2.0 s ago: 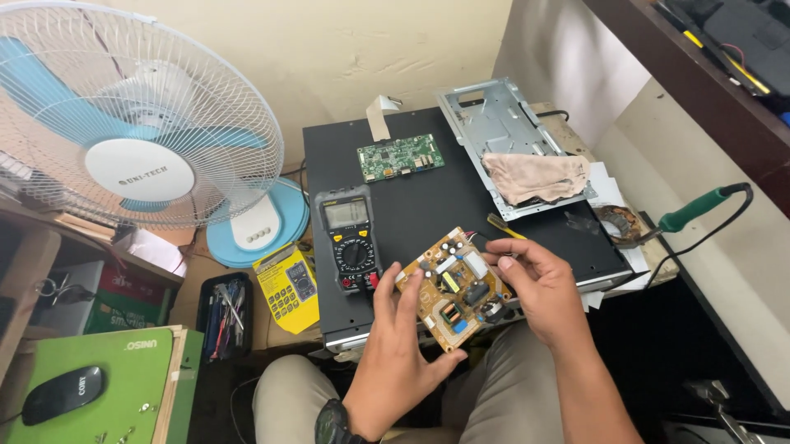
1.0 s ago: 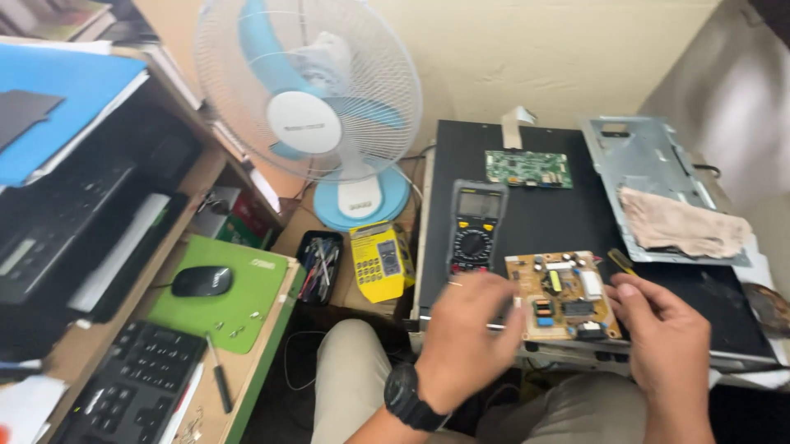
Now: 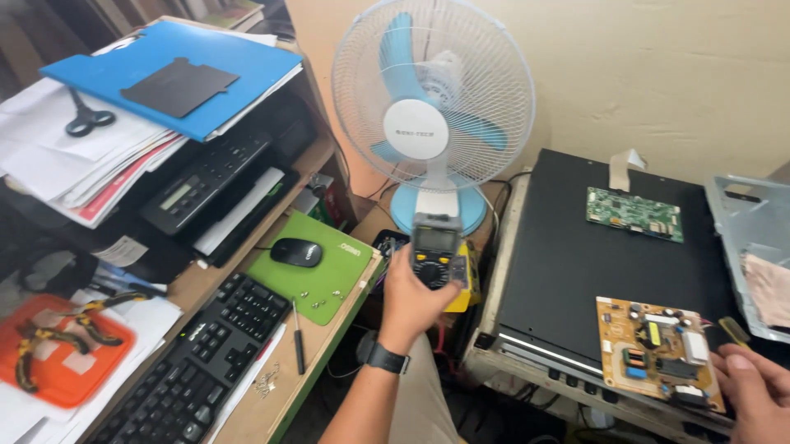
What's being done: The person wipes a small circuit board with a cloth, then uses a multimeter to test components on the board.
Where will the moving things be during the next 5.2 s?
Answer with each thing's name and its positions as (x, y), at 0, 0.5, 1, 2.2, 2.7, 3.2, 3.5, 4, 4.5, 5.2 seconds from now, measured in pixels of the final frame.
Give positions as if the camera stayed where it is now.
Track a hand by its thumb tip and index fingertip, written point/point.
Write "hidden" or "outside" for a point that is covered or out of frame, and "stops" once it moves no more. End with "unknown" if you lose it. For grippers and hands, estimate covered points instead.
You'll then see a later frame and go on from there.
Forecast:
tan power supply circuit board: (658, 353) (659, 353) (655, 350) (660, 360) (664, 370) (667, 378) (645, 364) (647, 354) (647, 350) (650, 345)
grey digital multimeter: (433, 253) (431, 258) (442, 255) (455, 261) (446, 263) (443, 261) (455, 263) stops
red and black multimeter test leads: (439, 335) (438, 328) hidden hidden (450, 308) stops
left hand: (454, 280)/(434, 252) (450, 280)/(426, 262) (461, 271)/(431, 255) (444, 258)/(445, 260) (445, 274)/(436, 274) (452, 271)/(439, 267) (514, 294)/(508, 292) (605, 405)/(624, 294) (604, 406)/(623, 290) (597, 390)/(604, 267)

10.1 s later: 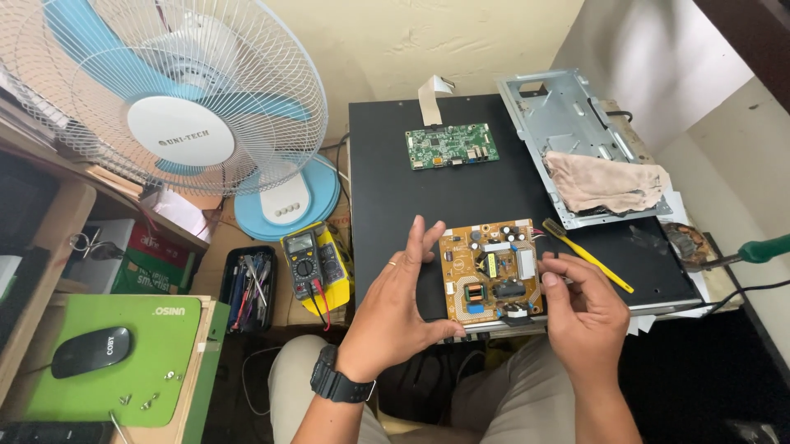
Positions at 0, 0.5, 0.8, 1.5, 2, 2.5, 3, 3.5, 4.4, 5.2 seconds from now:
left hand: (463, 335)/(415, 218) (464, 329)/(420, 226) (463, 330)/(419, 223) (464, 329)/(417, 221) (463, 329)/(416, 218) (465, 330)/(417, 220) (465, 331)/(418, 219) (472, 334)/(416, 219) (469, 333)/(423, 223) (467, 341)/(438, 228)
right hand: (551, 274)/(544, 265) (554, 278)/(549, 270) (553, 278)/(548, 267) (551, 277)/(546, 267) (551, 277)/(546, 266) (551, 277)/(546, 265) (548, 276)/(545, 259) (547, 272)/(541, 257) (546, 283)/(527, 261) (496, 369)/(501, 311)

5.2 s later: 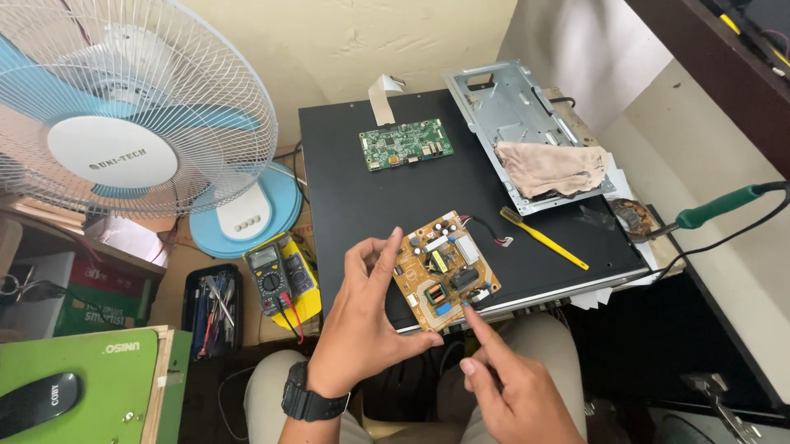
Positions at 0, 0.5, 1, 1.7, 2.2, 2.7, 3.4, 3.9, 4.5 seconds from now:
tan power supply circuit board: (444, 270) (444, 267) (447, 266) (442, 268) (443, 268) (430, 269) (428, 273) (457, 271) (454, 280)
left hand: (439, 340)/(397, 232) (434, 337)/(400, 233) (432, 335)/(403, 234) (430, 332)/(402, 235) (430, 326)/(401, 235) (428, 322)/(373, 223) (432, 320)/(378, 221) (398, 302)/(446, 207) (389, 282)/(488, 234)
right hand: (469, 365)/(469, 307) (463, 364)/(469, 304) (461, 364)/(465, 304) (514, 305)/(497, 284) (507, 304)/(490, 289) (491, 317)/(475, 303) (482, 324)/(473, 301) (500, 298)/(490, 284) (460, 312)/(464, 313)

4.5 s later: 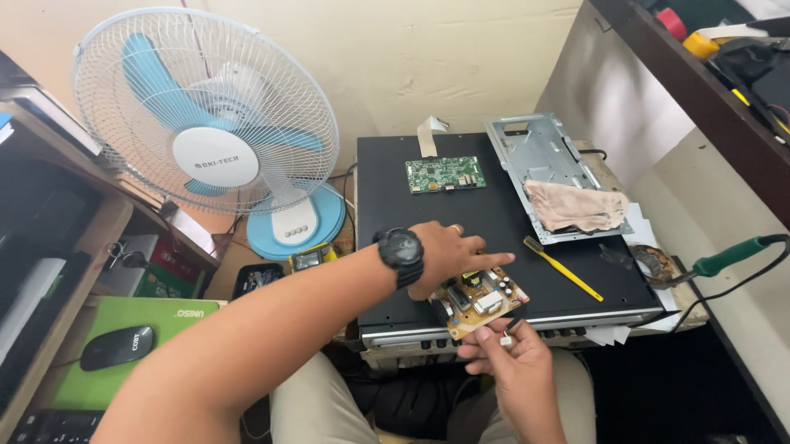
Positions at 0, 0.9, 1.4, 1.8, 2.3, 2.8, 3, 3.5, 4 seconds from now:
tan power supply circuit board: (479, 297) (459, 273) stops
grey digital multimeter: (307, 260) (307, 260) (307, 260) (308, 277) (301, 274) (301, 275) (304, 274) stops
left hand: (421, 291)/(514, 258) (392, 237)/(420, 188) (294, 312)/(292, 299) (313, 282)/(321, 270) (315, 286)/(324, 274) (320, 283)/(313, 284) (324, 277)/(315, 286) (304, 282)/(307, 288) (319, 279)/(312, 280)
right hand: (482, 328)/(485, 330) (462, 353)/(458, 351) (480, 343)/(472, 350) (331, 391)/(327, 366) (322, 318)/(322, 295) (325, 321)/(325, 300) stops

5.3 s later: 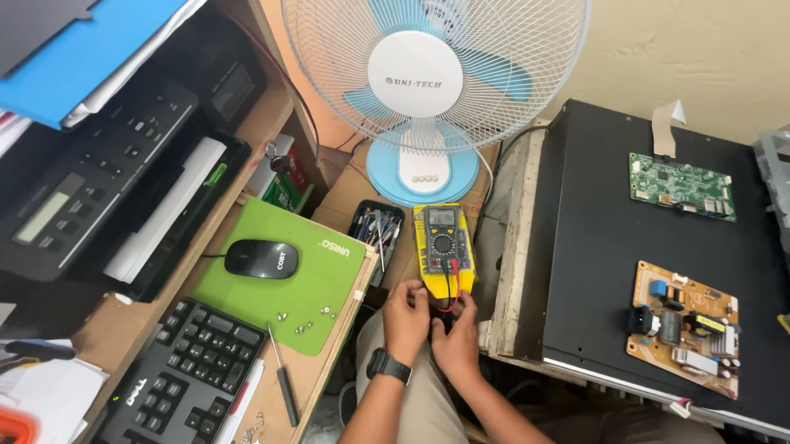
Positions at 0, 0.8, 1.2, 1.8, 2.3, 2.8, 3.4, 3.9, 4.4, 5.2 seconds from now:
red and black multimeter test leads: (449, 300) (449, 303) (452, 303) (444, 341) (461, 355) (460, 389) (457, 381) (472, 421) (543, 424) outside
left hand: (419, 291)/(421, 287) (441, 245)/(444, 241) (439, 246)/(429, 230) (466, 390)/(473, 393) (455, 377)/(462, 331) (504, 436)/outside (434, 368)/(459, 376) (409, 400)/(431, 419) (433, 442)/outside outside/(552, 440)
right hand: (439, 322)/(463, 291) (436, 310)/(429, 309) (442, 307)/(435, 313) (461, 333)/(437, 327) (490, 400)/(488, 418) (491, 428)/(473, 368) (473, 423)/(480, 352) (507, 392)/(479, 386) outside/(554, 435) outside/(536, 428)

